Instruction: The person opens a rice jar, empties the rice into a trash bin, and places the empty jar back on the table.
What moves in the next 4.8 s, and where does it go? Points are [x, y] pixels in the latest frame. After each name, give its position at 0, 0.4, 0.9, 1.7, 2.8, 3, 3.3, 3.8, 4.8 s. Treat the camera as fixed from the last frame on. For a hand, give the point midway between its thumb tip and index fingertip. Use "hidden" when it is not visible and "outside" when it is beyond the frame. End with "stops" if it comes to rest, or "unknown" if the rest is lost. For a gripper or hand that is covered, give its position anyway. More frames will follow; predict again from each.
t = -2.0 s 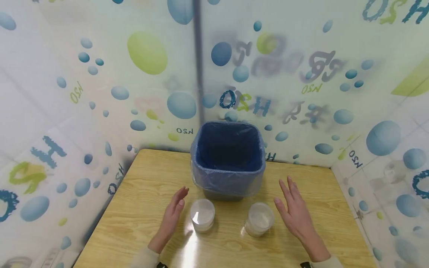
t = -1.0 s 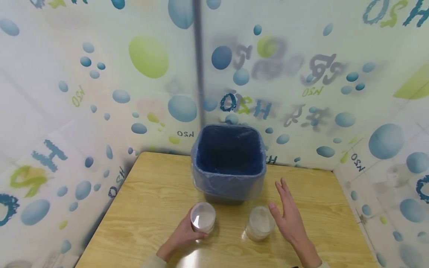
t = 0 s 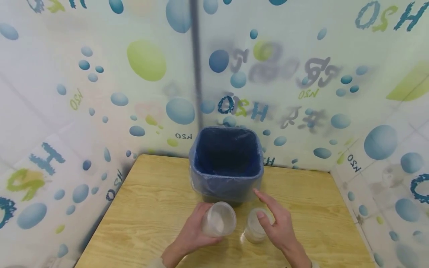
clear plastic rice jar: [217, 222] [223, 218] [224, 218] [222, 219] [222, 221] [221, 219] [222, 217] [221, 222] [223, 216]
clear plastic jar lid: [221, 218] [230, 214] [234, 215] [234, 215] [234, 219] [232, 217] [232, 214] [232, 218] [237, 213]
left hand: [216, 223] [220, 219] [223, 218] stops
right hand: [253, 201] [240, 202] [229, 206] [225, 210] [222, 214] [223, 208] [223, 204] [223, 210] [228, 208]

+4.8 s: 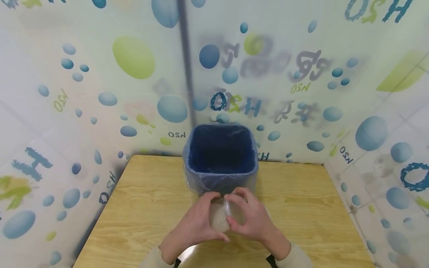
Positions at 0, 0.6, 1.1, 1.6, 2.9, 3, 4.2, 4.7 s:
left hand: [221, 217] [221, 211] stops
right hand: [223, 207] [227, 203] [227, 212] [228, 197] [228, 212] [228, 206] [227, 202] [228, 207]

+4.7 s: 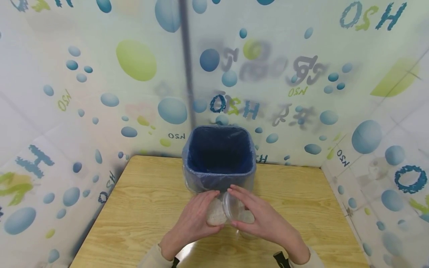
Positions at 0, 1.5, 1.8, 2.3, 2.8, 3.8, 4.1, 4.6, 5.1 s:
clear plastic rice jar: [219, 210] [218, 208] [219, 209] [219, 208] [216, 205] [214, 202] stops
clear plastic jar lid: [233, 205] [233, 204] [233, 205] [242, 202] [276, 190] [286, 218] stops
left hand: [217, 210] [217, 208] [217, 208] [215, 209] [211, 207] [207, 204] stops
right hand: [226, 206] [226, 201] [226, 203] [235, 199] [268, 187] [278, 213] [278, 215] [280, 203] [272, 180]

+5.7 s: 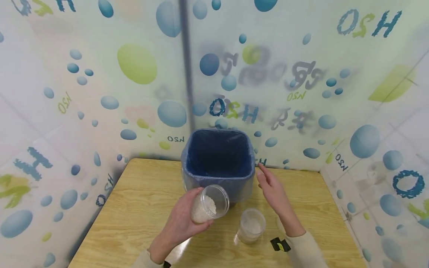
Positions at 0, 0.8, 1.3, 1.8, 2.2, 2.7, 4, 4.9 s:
clear plastic rice jar: [209, 205] [189, 199] [177, 186] [177, 171] [180, 166] [181, 159] [189, 153] [192, 151]
left hand: [203, 206] [186, 199] [172, 186] [170, 172] [173, 167] [175, 160] [184, 152] [186, 150]
right hand: [255, 167] [244, 165] stops

